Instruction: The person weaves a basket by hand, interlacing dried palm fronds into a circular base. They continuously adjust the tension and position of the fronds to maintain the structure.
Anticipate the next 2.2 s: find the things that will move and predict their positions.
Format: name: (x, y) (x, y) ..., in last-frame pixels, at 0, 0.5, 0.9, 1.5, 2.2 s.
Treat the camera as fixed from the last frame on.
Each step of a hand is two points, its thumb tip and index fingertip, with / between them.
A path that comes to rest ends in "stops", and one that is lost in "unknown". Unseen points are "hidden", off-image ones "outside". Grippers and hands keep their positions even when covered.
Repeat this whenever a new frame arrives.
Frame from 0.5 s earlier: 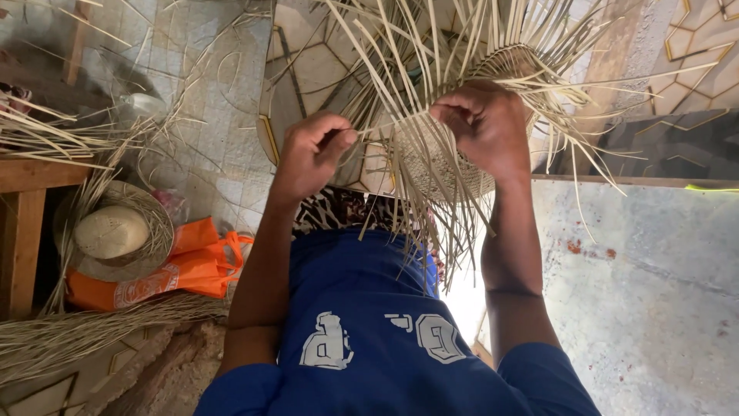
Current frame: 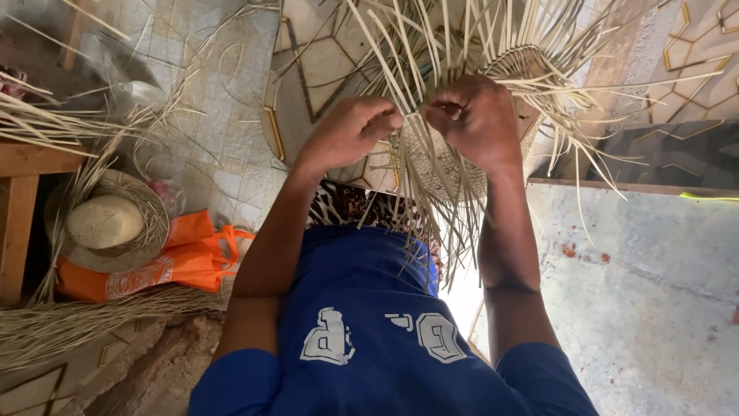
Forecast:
partly woven palm frond basket: (464, 125) (465, 125) (475, 120) (479, 122) (481, 125)
left hand: (397, 118)/(383, 133) (405, 121)/(393, 134) (406, 120)/(399, 134) (406, 122)/(403, 130) (405, 125)/(413, 117)
right hand: (425, 101)/(426, 109) (419, 108)/(420, 110) (547, 49)/(538, 60) (455, 106)/(468, 99) (418, 108)/(408, 114)

